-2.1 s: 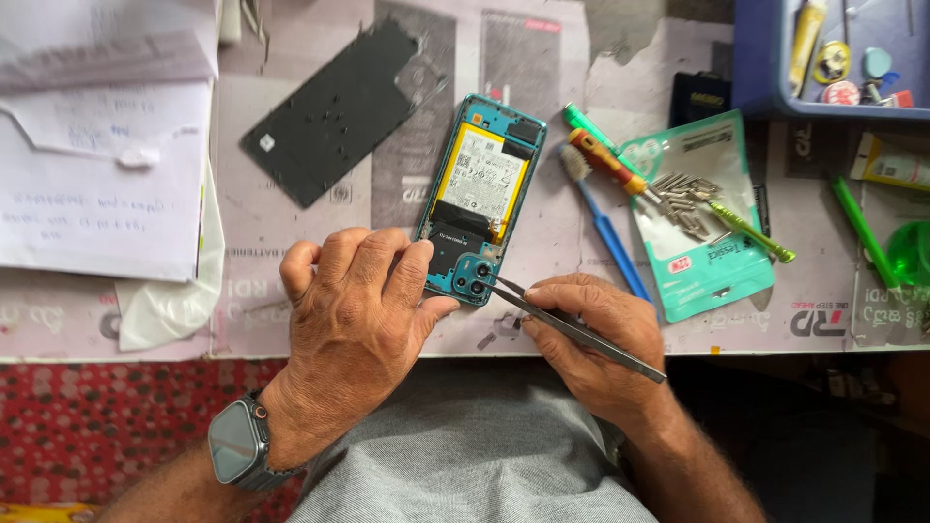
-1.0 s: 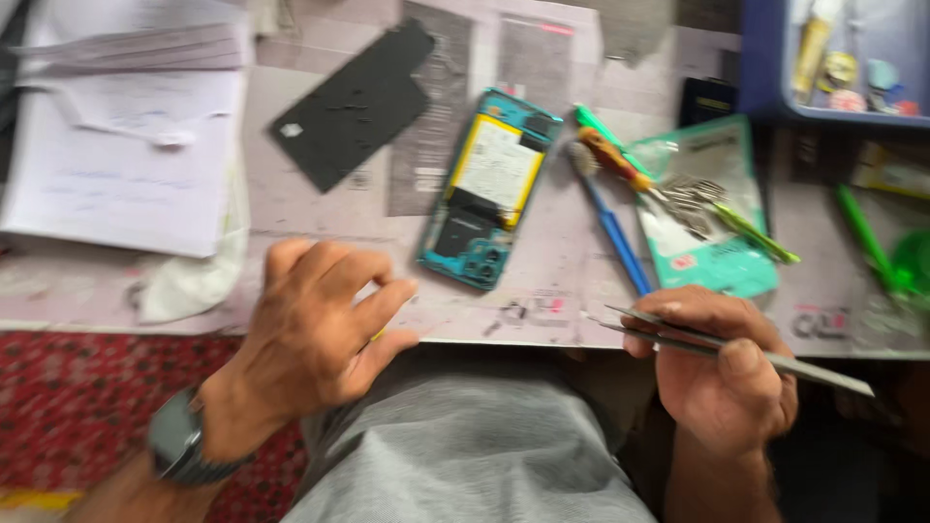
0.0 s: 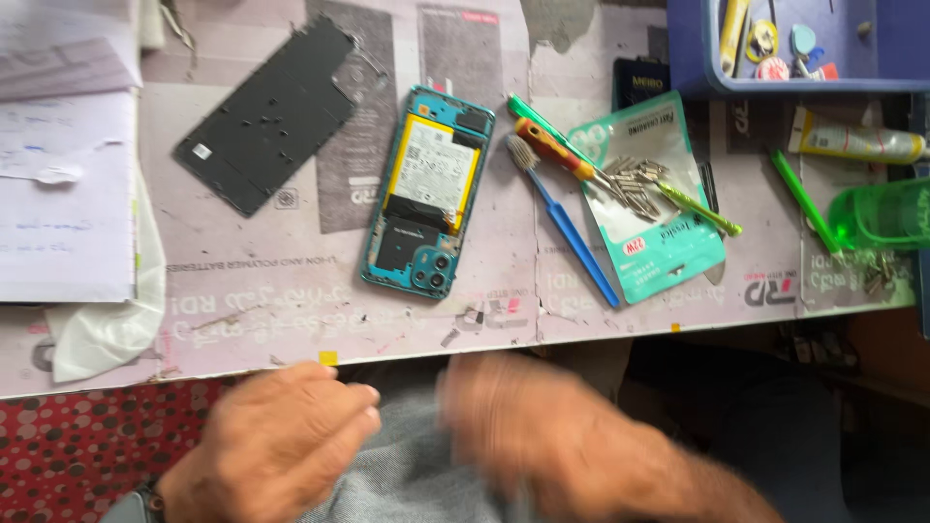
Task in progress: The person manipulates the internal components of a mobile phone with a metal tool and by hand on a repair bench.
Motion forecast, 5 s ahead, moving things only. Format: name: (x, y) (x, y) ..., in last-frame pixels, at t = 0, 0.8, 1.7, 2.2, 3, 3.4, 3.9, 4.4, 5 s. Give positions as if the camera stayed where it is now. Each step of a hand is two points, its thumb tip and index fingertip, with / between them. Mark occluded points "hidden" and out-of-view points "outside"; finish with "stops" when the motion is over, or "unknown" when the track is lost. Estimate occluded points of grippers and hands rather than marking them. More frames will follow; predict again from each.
teal phone with exposed internals: (429, 193) (434, 217) (435, 219) (440, 257) (410, 163) (406, 193) (402, 205) stops
long metal tweezers: (554, 343) (559, 322) (550, 354) (598, 385) (626, 215) (618, 315) (592, 324) (586, 330) (581, 335)
left hand: (353, 438)/(366, 416) (467, 236)/(477, 157) (465, 204)/(473, 155) (427, 268)/(482, 229) (410, 213)/(465, 192) (422, 306)/(492, 206) (426, 319)/(485, 213) (427, 314)/(483, 213) (434, 312)/(488, 209)
right hand: (507, 451)/(484, 429) (513, 326)/(520, 299) (497, 343)/(519, 329) (546, 375)/(558, 353) (572, 216)/(582, 189) (556, 297)/(587, 280) (538, 300)/(567, 297) (534, 303)/(565, 306) (531, 305)/(561, 305)

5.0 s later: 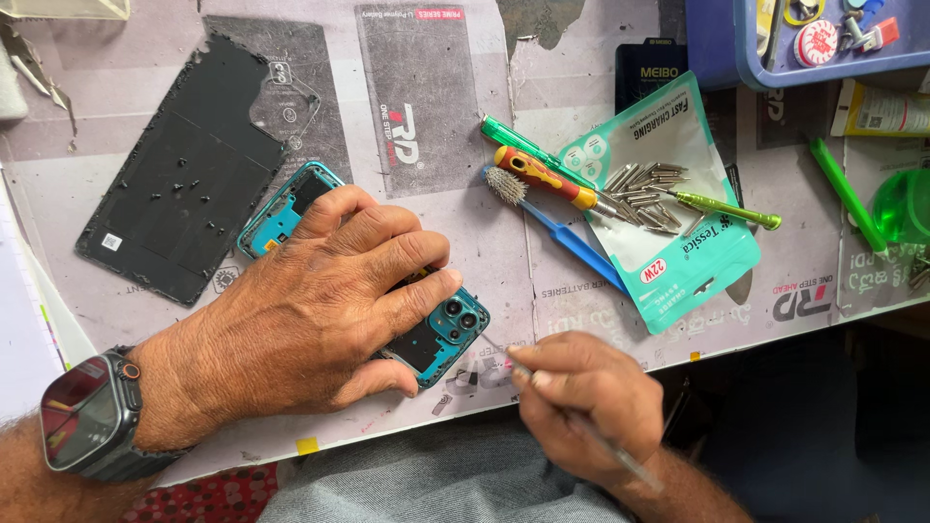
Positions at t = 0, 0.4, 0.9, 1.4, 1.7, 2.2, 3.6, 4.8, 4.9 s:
long metal tweezers: (573, 414) (582, 403) (578, 395) (567, 404) (577, 397) (579, 394) stops
left hand: (408, 398)/(459, 279) (408, 400)/(458, 281) (399, 404)/(455, 280) (411, 413)/(451, 270) stops
right hand: (517, 372)/(549, 382) (523, 364)/(556, 370) (520, 366)/(551, 368) (514, 362)/(539, 369) (520, 365)/(546, 365) (521, 360)/(549, 367) (519, 360)/(548, 367) (518, 359)/(545, 357) (519, 356)/(546, 359)

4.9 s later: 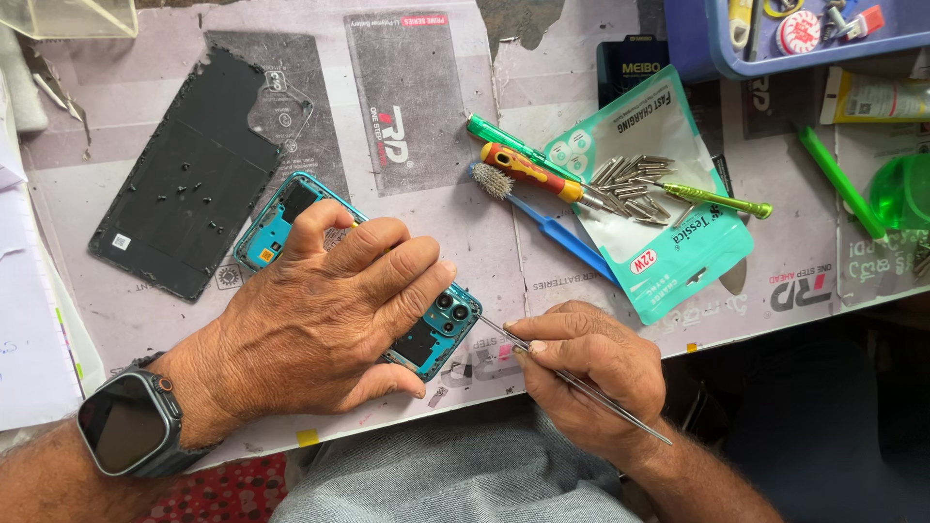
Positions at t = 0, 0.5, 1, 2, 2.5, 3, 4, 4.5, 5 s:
long metal tweezers: (575, 381) (583, 369) (578, 374) (566, 380) (548, 406) (545, 420) (528, 427) (553, 395) (551, 410)
right hand: (515, 350)/(540, 352) (527, 347)/(550, 347) (518, 348)/(543, 352) (507, 352)/(533, 352) (492, 376)/(515, 378) (481, 386)/(502, 393) (481, 385)/(501, 390) (494, 371)/(516, 376) (489, 370)/(516, 377)

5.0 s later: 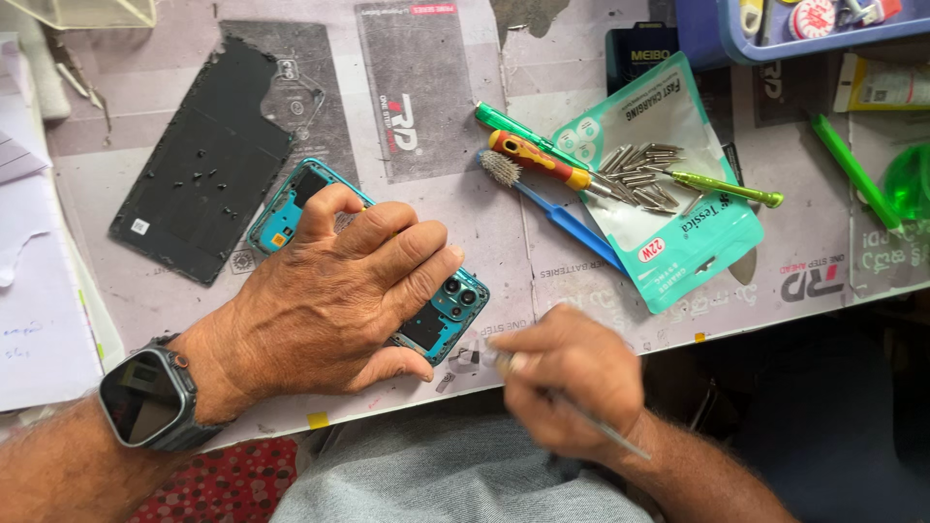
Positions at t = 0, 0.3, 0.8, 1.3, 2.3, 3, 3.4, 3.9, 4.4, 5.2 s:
long metal tweezers: (565, 402) (576, 389) (566, 391) (581, 383) (598, 356) (523, 307) stops
right hand: (503, 362)/(529, 368) (508, 349)/(535, 357) (510, 348)/(535, 353) (513, 346)/(540, 351) (545, 321)/(557, 313) (486, 338)/(485, 316) (482, 338)/(473, 321) (510, 361)/(527, 364) (480, 324)/(485, 311) (528, 344)/(544, 328)

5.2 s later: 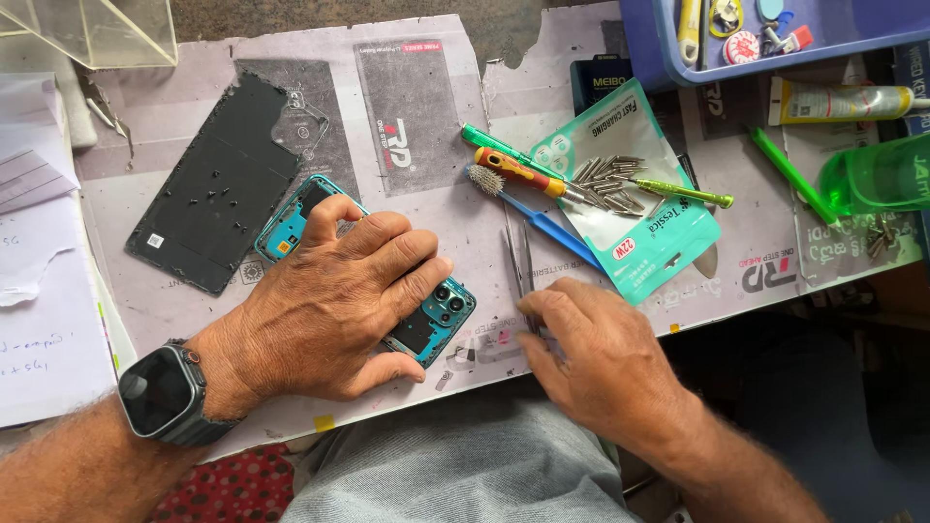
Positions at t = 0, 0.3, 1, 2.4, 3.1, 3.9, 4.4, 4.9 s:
teal phone with exposed internals: (365, 272) (366, 271) (369, 271) (378, 266) (383, 276) (388, 314) (388, 318) (374, 332)
long metal tweezers: (526, 291) (526, 291) (526, 291) (637, 391) (580, 430) (519, 437) (534, 447) (545, 483)
left hand: (415, 390)/(444, 263) (418, 389)/(447, 263) (417, 391)/(446, 264) (411, 358)/(444, 263) (412, 370)/(446, 272) (444, 409)/(444, 379) (442, 397)/(440, 378) (400, 424)/(443, 331)
right hand: (522, 337)/(537, 320) (479, 319)/(481, 302) (510, 371)/(531, 369) (595, 389)/(575, 367) (540, 413)/(536, 375) (477, 403)/(475, 377) (475, 400)/(468, 373) (493, 401)/(496, 384)

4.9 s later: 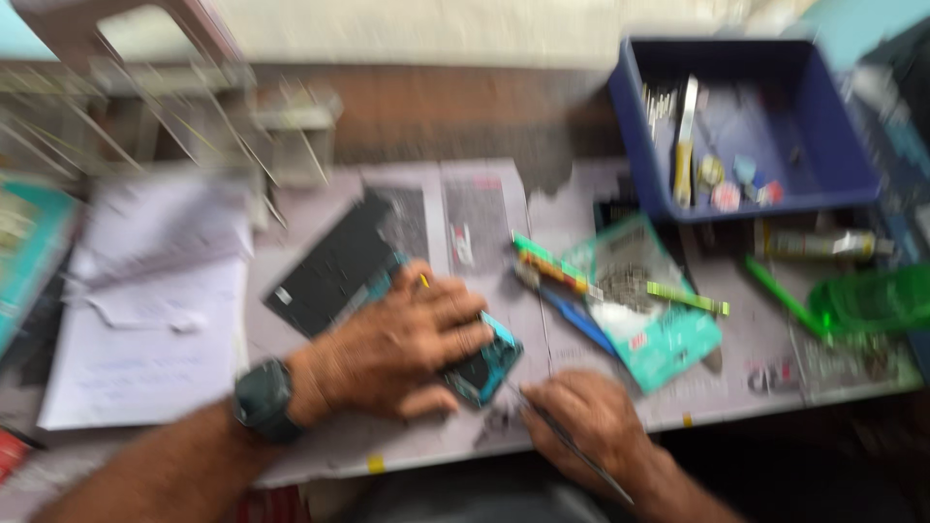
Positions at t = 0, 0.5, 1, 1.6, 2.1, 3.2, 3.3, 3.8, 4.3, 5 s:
teal phone with exposed internals: (437, 331) (438, 343) (441, 347) (441, 343) (442, 344) (443, 349) (442, 349) (441, 351) (436, 377) (456, 346)
long metal tweezers: (570, 443) (584, 460) (570, 474) (574, 466) (577, 461) (579, 463) (584, 457) (583, 454) (587, 461) (595, 457)
left hand: (448, 416)/(491, 333) (458, 420)/(489, 345) (462, 426)/(489, 354) (460, 420)/(489, 349) (461, 423)/(487, 351) (461, 428)/(488, 356) (461, 428)/(488, 354) (461, 431)/(488, 358) (454, 443)/(482, 367) (482, 416)/(495, 333)
right hand: (527, 412)/(530, 391) (540, 429)/(537, 411) (533, 440)/(528, 420) (529, 435)/(527, 418) (533, 435)/(531, 416) (539, 424)/(541, 413) (537, 427)/(540, 416) (535, 425)/(537, 411) (532, 443)/(537, 435) (545, 423)/(550, 411)

